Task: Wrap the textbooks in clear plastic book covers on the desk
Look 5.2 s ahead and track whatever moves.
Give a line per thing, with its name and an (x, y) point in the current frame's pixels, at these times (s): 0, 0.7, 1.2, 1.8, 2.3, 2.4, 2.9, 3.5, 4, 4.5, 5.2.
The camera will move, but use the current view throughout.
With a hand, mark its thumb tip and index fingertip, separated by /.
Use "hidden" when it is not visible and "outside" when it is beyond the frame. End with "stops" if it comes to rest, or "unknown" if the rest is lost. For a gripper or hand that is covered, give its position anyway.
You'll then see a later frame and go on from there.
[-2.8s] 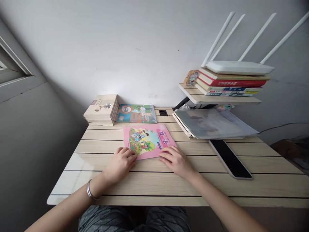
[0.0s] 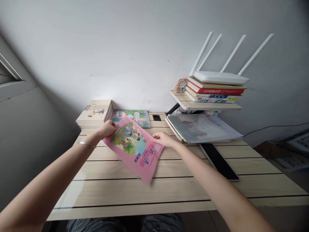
pink English textbook: (134, 148) (139, 138) (138, 138) (138, 139) (138, 139) (138, 139) (139, 139) (138, 139) (142, 147) (141, 115) (140, 124)
left hand: (116, 130)/(116, 128) (134, 153)/(137, 153) (133, 161)/(135, 162) (122, 163)/(124, 163) (117, 160)/(114, 162) (118, 157)/(114, 160) (124, 160)/(117, 154) (122, 155)/(118, 151) (146, 126)/(150, 123) (119, 116)/(117, 122) (124, 132)/(126, 130)
right hand: (150, 141)/(152, 141) (152, 145)/(153, 148) (135, 163)/(134, 162) (157, 161)/(155, 161) (159, 159)/(160, 161) (158, 157)/(160, 160) (157, 158)/(160, 157) (146, 140)/(149, 141) (152, 131)/(153, 131) unknown

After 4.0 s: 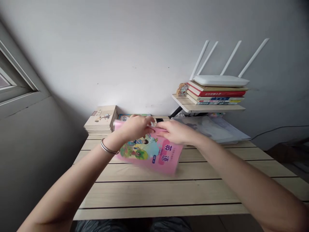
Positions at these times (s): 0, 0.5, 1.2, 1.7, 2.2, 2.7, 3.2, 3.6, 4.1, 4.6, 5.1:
pink English textbook: (147, 150) (145, 119) (144, 127) (143, 130) (144, 149) (149, 149) (149, 159) (142, 145) (142, 133) (138, 124) (136, 122)
left hand: (151, 129)/(154, 126) (125, 120)/(123, 126) (130, 135)/(131, 133) (129, 131)/(129, 136) (132, 150)/(131, 149) (128, 145)/(130, 146) (128, 148)/(129, 148) (123, 145)/(123, 144) (124, 133)/(123, 134) (122, 131)/(122, 127) (123, 131)/(126, 127)

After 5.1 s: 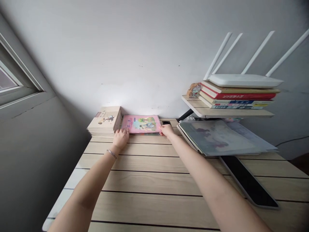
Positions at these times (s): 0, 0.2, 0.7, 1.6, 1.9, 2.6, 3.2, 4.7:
pink English textbook: (141, 124) (142, 124) (142, 125) (146, 130) stops
blue-green illustrated textbook: (140, 133) (140, 133) (140, 133) (144, 141) (145, 143) (146, 144) (145, 144) hidden
left hand: (127, 134)/(130, 130) (127, 135)/(130, 129) (125, 134)/(127, 129) (125, 141)/(126, 137) (124, 140)/(125, 139) (125, 142)/(127, 142) (123, 145)/(127, 141) (131, 140)/(132, 135)
right hand: (158, 126)/(158, 127) (158, 129)/(159, 131) (157, 130)/(159, 131) (165, 136)/(167, 139) (165, 136)/(166, 134) (166, 137)/(164, 137) (167, 142)/(165, 142) (157, 142)/(155, 135)

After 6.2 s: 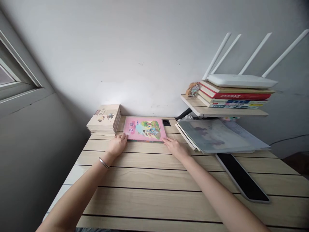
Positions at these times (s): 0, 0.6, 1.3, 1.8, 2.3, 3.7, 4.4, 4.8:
pink English textbook: (144, 128) (141, 124) (138, 122) stops
blue-green illustrated textbook: (144, 141) (141, 135) hidden hidden hidden hidden hidden hidden
left hand: (125, 140)/(128, 137) (123, 135)/(127, 131) (121, 134)/(123, 130) (121, 133)/(123, 129) (124, 137)/(128, 131) (138, 130)/(137, 124) (130, 133)/(131, 127) (134, 143)/(135, 132)
right hand: (166, 144)/(161, 139) (160, 136)/(156, 133) (157, 135)/(153, 132) (157, 135)/(153, 131) (158, 134)/(155, 132) (147, 128)/(145, 125) (149, 132)/(148, 128) (152, 137)/(151, 128)

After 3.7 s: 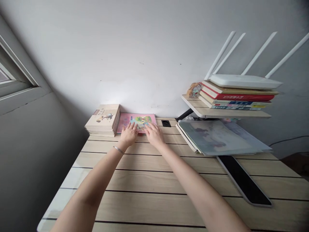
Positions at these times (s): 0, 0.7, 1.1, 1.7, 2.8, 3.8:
clear plastic book cover: (217, 137) (217, 137) (217, 137) (217, 137) (219, 136) (147, 178)
left hand: (137, 130)/(137, 124) (129, 134)/(131, 127) (134, 144)/(135, 133) (124, 162)/(127, 152) (126, 161)/(128, 156) (156, 209)/(155, 218)
right hand: (146, 129)/(145, 125) (149, 133)/(148, 128) (152, 138)/(151, 129) (179, 158)/(171, 153) (229, 154)/(218, 150) (186, 189)/(181, 181)

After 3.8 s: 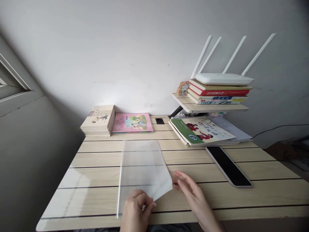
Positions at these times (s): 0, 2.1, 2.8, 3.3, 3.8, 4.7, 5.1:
clear plastic book cover: (142, 173) (127, 175) (127, 176) (126, 176) (127, 177) (123, 173) (123, 172)
green and white poetry book: (201, 130) (201, 130) (201, 130) (201, 129) (209, 130) (160, 168) (159, 167)
left hand: (152, 200)/(151, 209) (139, 203)/(142, 194) (138, 204)/(142, 193) (138, 203)/(143, 194) (140, 205)/(145, 193) (142, 202)/(146, 184) (130, 207)/(134, 184)

